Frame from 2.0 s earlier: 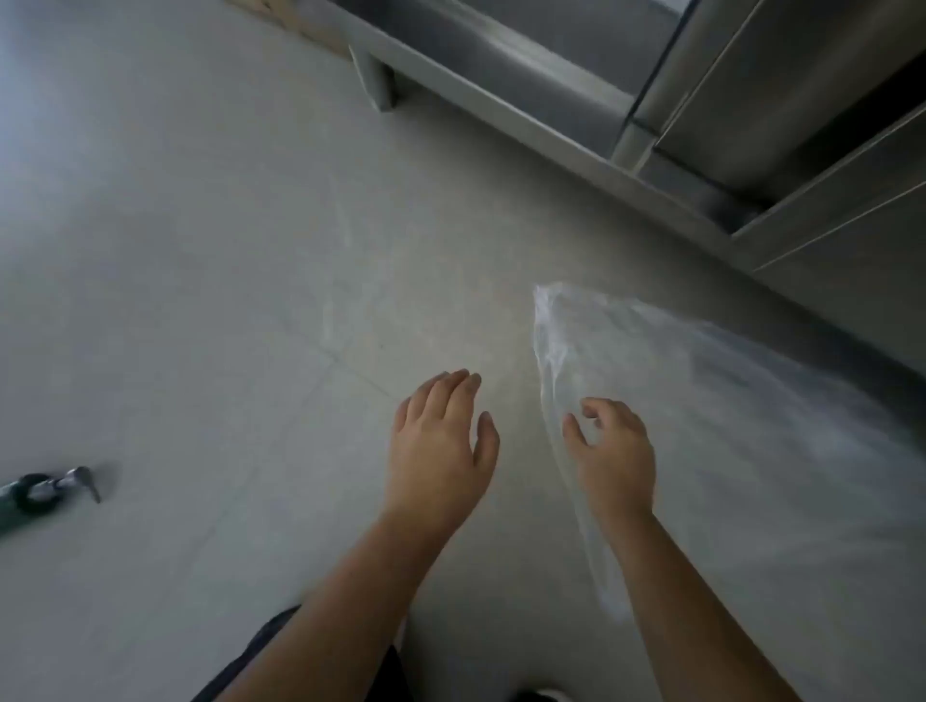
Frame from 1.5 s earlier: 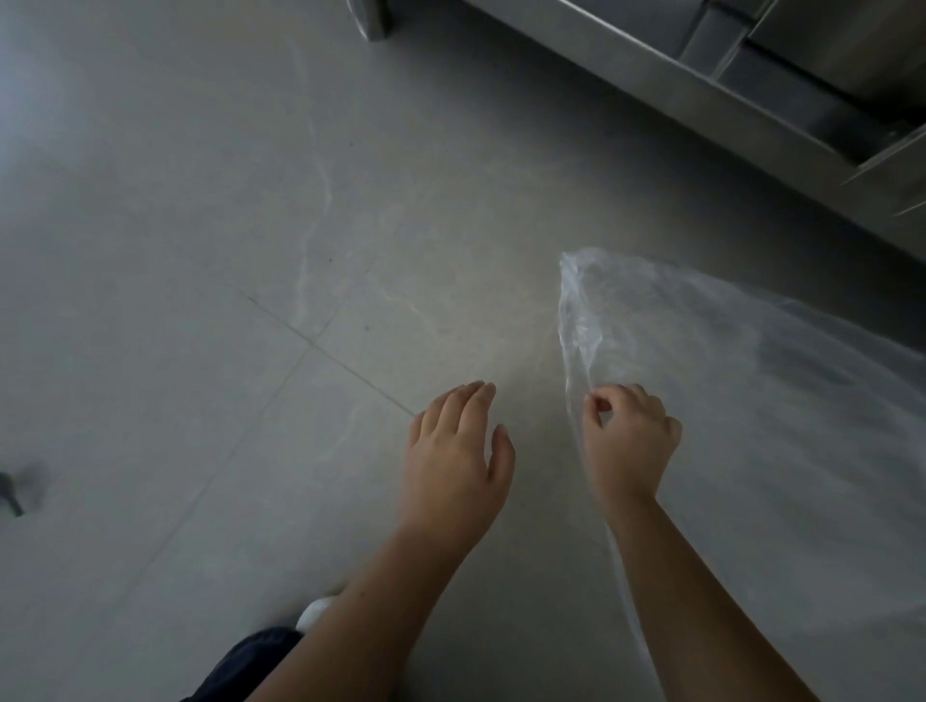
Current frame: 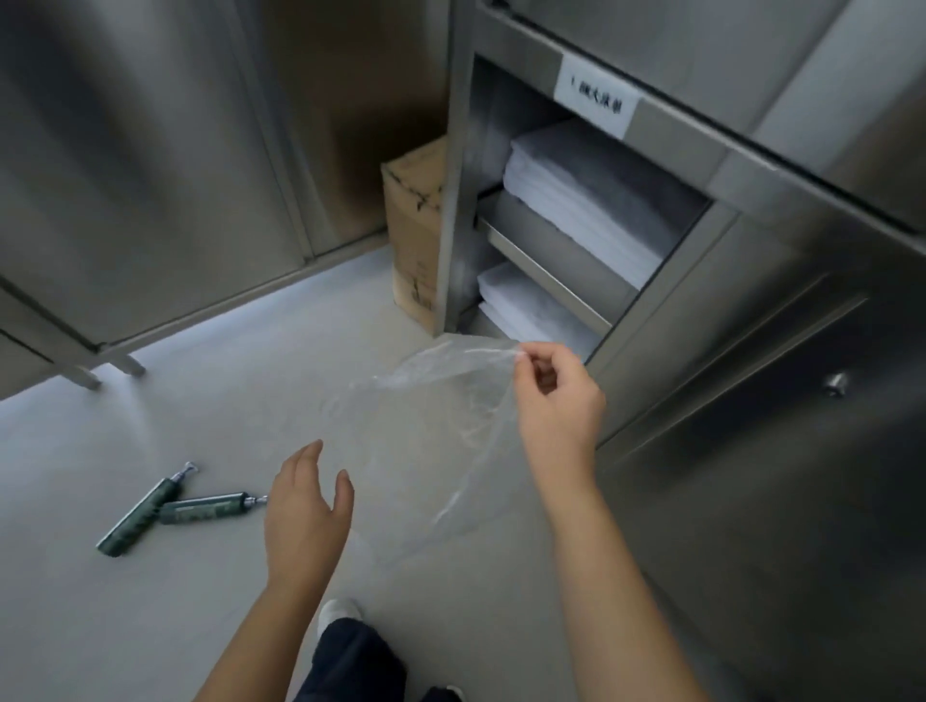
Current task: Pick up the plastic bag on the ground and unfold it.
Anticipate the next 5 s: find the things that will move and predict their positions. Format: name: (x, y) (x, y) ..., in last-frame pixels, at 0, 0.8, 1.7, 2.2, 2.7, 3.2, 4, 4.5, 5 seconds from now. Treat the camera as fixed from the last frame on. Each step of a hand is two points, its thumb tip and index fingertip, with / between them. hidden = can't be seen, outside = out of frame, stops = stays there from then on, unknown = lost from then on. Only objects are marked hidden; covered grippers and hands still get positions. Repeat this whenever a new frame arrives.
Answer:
clear plastic bag: (434, 441) outside outside outside outside outside outside outside outside
left hand: (340, 475)/(318, 443) (26, 420)/outside outside outside outside outside outside outside outside
right hand: (520, 354)/(514, 350) outside outside outside outside outside outside outside outside

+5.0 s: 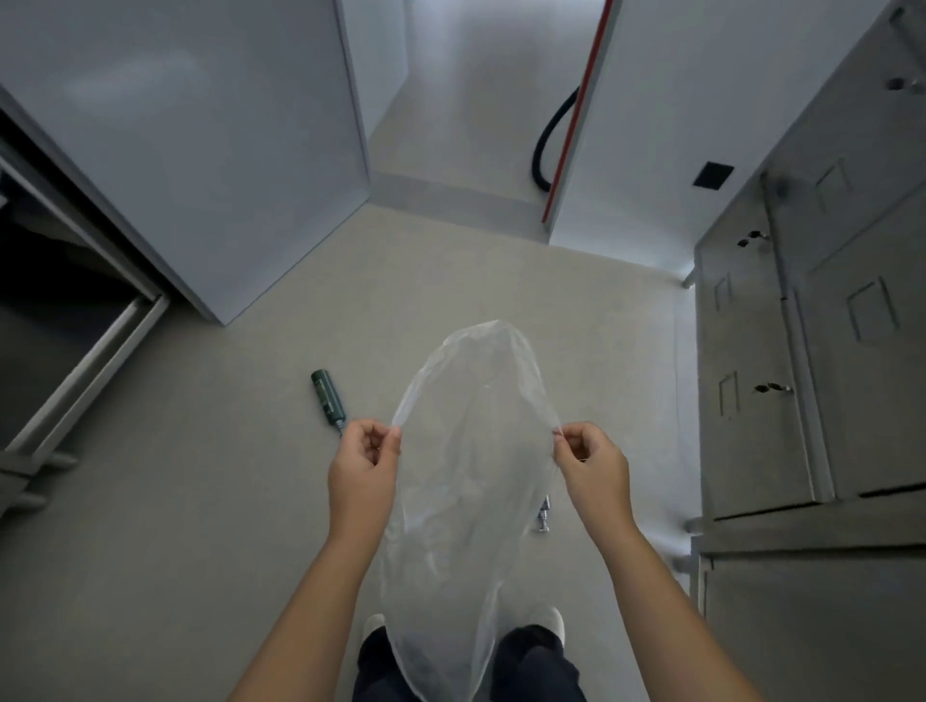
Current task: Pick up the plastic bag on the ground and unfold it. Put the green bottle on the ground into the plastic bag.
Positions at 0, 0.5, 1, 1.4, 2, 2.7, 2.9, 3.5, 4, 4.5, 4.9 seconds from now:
clear plastic bag: (463, 499) (474, 461) (473, 416) (484, 390) (502, 408) (514, 423) (511, 424) (511, 428) (514, 432) (520, 427) (517, 418)
green pump bottle: (501, 508) (501, 508) (501, 508) (501, 508) (501, 508) (498, 512) (496, 513) (497, 523) (495, 512) (527, 483) (537, 479)
left hand: (393, 423)/(393, 436) (418, 402)/(419, 407) (445, 373)/(450, 375) (453, 356)/(454, 359) (483, 409)/(483, 411) (503, 436)/(503, 438) (501, 437)/(501, 439) (503, 441)/(502, 443) (504, 442)/(503, 444) (502, 416)/(502, 422) (491, 400)/(492, 406)
right hand: (555, 433)/(549, 437) (514, 408)/(513, 409) (493, 385)/(491, 385) (503, 375)/(501, 377) (521, 428)/(522, 423) (511, 498)/(510, 486) (509, 503)/(506, 488) (516, 523)/(509, 500) (513, 524)/(510, 500) (537, 503)/(542, 481) (549, 499)/(554, 476)

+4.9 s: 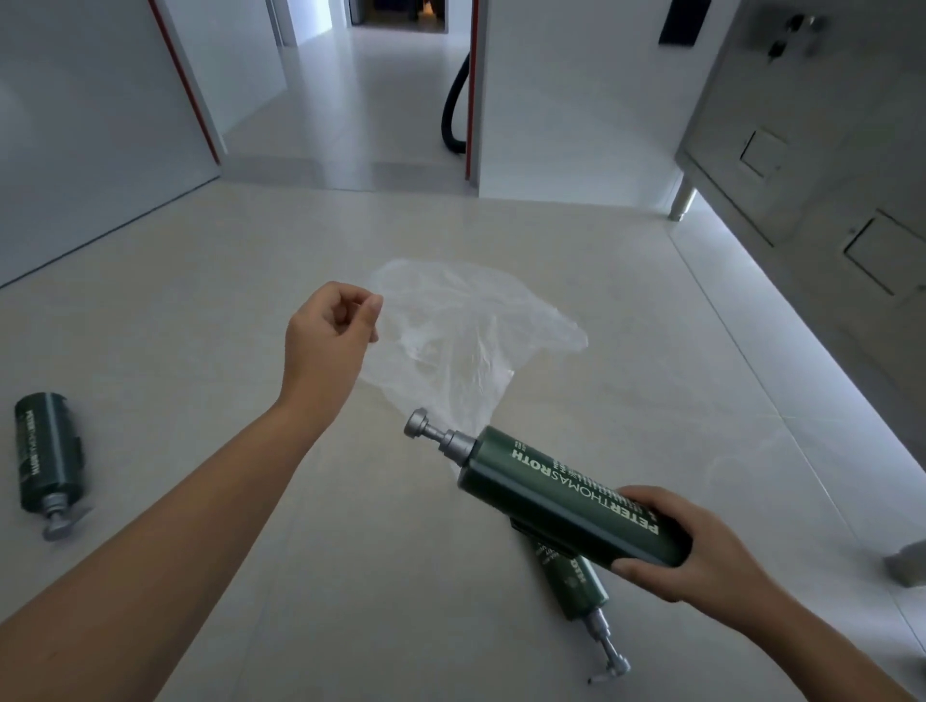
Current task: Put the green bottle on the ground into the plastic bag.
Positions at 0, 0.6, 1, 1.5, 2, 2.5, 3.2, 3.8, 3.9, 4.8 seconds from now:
clear plastic bag: (460, 336) (418, 387) (356, 360) (209, 392) (269, 449) (312, 474) (311, 459) (283, 495) (278, 495) (250, 495)
green pump bottle: (567, 499) (536, 421) (423, 308) (265, 354) (392, 436) (358, 486) (306, 474) (306, 568) stops
left hand: (374, 293)/(376, 306) (331, 286)/(334, 300) (199, 243)/(199, 265) (76, 257)/(65, 270) (215, 329)/(217, 346) (309, 368)/(313, 385) (273, 394)/(278, 408) (270, 390)/(274, 405) (269, 389)/(271, 404) (231, 396)/(236, 409)
right hand: (614, 575)/(606, 493) (563, 490)/(582, 436) (462, 374)/(487, 327) (347, 406)/(365, 356) (425, 457)/(445, 425) (364, 495)/(381, 492) (303, 493)/(322, 463) (347, 503)/(356, 493) (346, 485)/(357, 485) (307, 452)/(340, 409)

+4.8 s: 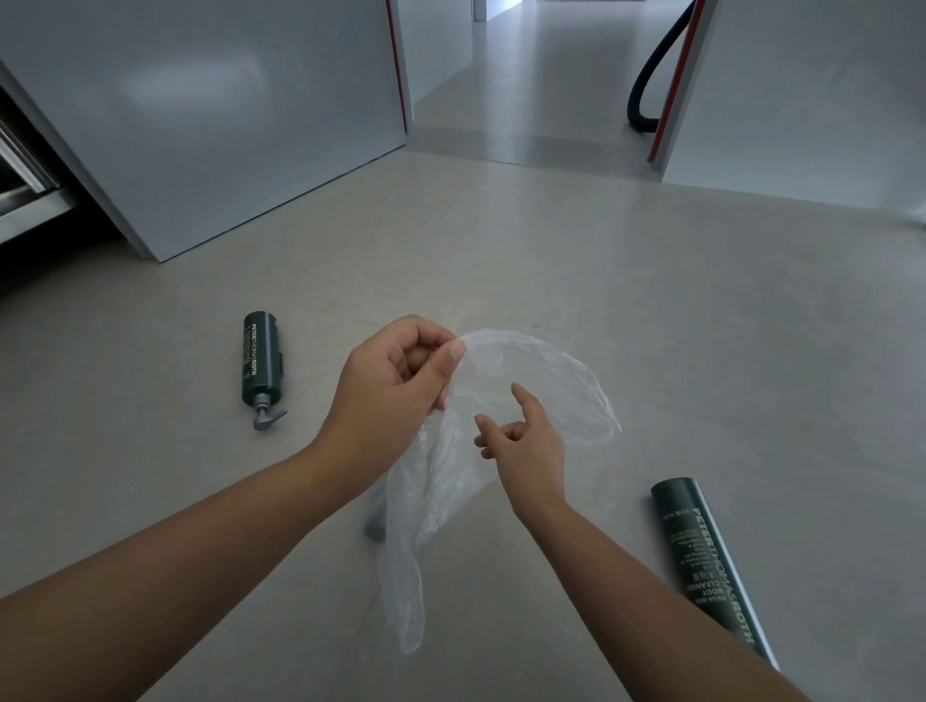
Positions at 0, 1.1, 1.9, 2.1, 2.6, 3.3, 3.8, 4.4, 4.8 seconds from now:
clear plastic bag: (460, 441) (548, 490) (591, 522) (583, 521) (586, 518) (587, 524) (562, 529) (568, 542) (533, 539)
green pump bottle: (712, 570) (712, 570) (743, 589) (738, 586) (764, 582) (816, 560) (766, 608) (591, 523) (513, 476)
left hand: (457, 343)/(462, 356) (526, 343)/(528, 360) (599, 390)/(603, 406) (592, 390)/(596, 406) (589, 386)/(593, 401) (609, 378)/(613, 395) (585, 375)/(589, 392) (553, 393)/(557, 412) (480, 386)/(482, 403)
right hand: (482, 413)/(515, 379) (715, 549)/(708, 539) (722, 668)/(752, 622) (709, 658)/(745, 615) (736, 644)/(762, 609) (821, 648)/(821, 581) (790, 675)/(756, 585) (581, 551)/(592, 514) (509, 494)/(532, 476)

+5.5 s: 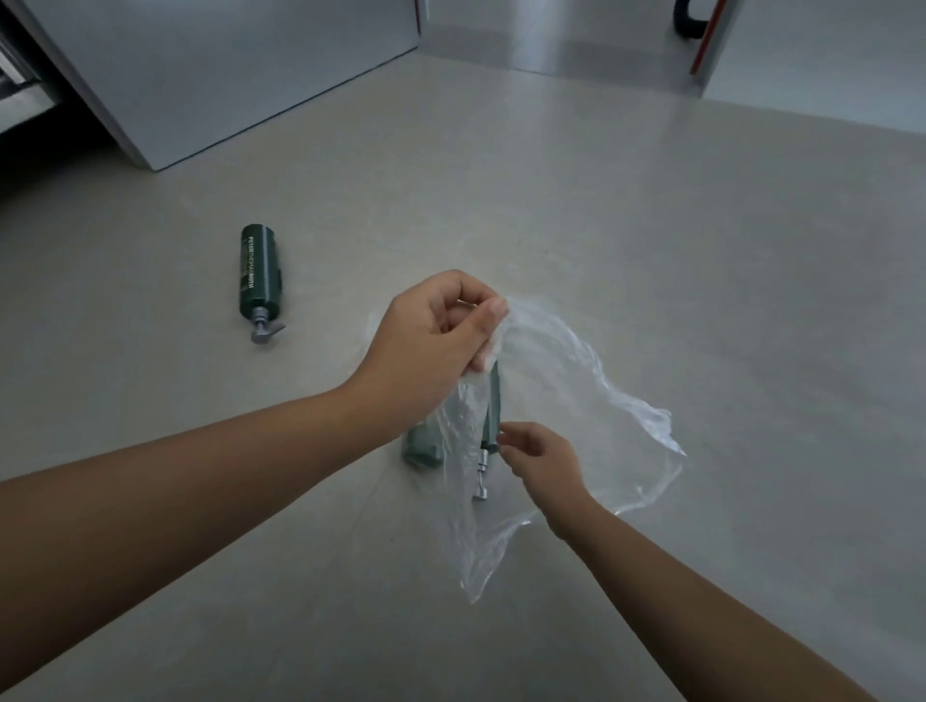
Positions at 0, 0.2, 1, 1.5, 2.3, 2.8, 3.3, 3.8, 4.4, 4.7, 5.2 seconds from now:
clear plastic bag: (521, 420) (537, 420) (546, 423) (539, 419) (528, 333) (356, 205) outside outside outside outside outside
green pump bottle: (424, 439) (424, 439) (424, 439) (424, 439) (463, 417) (375, 349) outside hidden hidden hidden outside
green pump bottle: (480, 405) (480, 405) (480, 405) (480, 405) (509, 366) (335, 224) outside outside outside outside outside
left hand: (502, 298)/(502, 315) (559, 304)/(563, 321) (578, 310)/(581, 326) (561, 307)/(563, 324) (492, 166)/(496, 184) outside outside outside outside outside outside
right hand: (503, 452)/(498, 429) (551, 471)/(544, 461) (604, 507)/(605, 518) (596, 490)/(592, 494) (615, 385)/(612, 375) (513, 128)/(491, 109) outside outside outside (54, 213)/(33, 203) (219, 253)/(219, 248)

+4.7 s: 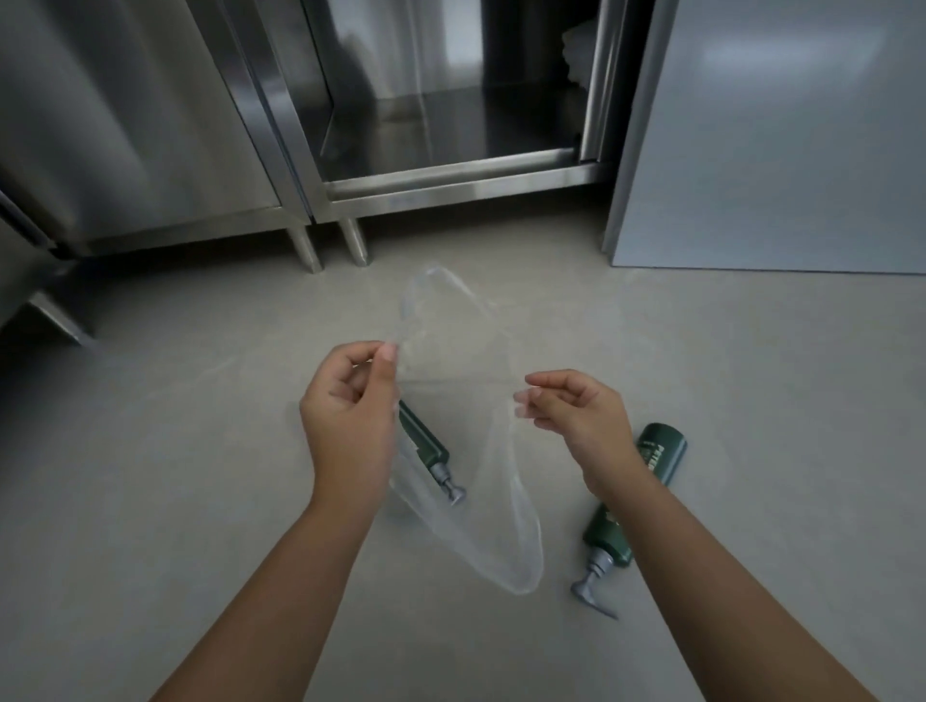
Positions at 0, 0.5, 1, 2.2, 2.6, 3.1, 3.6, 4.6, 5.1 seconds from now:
clear plastic bag: (449, 434) (455, 451) (460, 456) (428, 483) (426, 487) (413, 485) (395, 484) (379, 501) (364, 502)
green pump bottle: (418, 433) (407, 484) (407, 484) (407, 484) (407, 484) (407, 484) (407, 484) hidden hidden
green pump bottle: (639, 489) (639, 489) (635, 488) (586, 506) (595, 478) (554, 468) (485, 527) (411, 471) (402, 448)
left hand: (386, 341)/(397, 355) (430, 408)/(439, 423) (442, 426)/(449, 443) (391, 477)/(400, 492) (386, 482)/(395, 496) (351, 475)/(358, 490) (311, 482)/(317, 495) (282, 501)/(287, 519) (271, 515)/(279, 531)
right hand: (530, 391)/(523, 383) (629, 501)/(633, 488) (608, 522)/(651, 514) (587, 579)/(613, 527) (618, 570)/(635, 499) (624, 575)/(610, 488) (595, 641)/(547, 536) (414, 518)/(433, 468) (388, 480)/(410, 438)

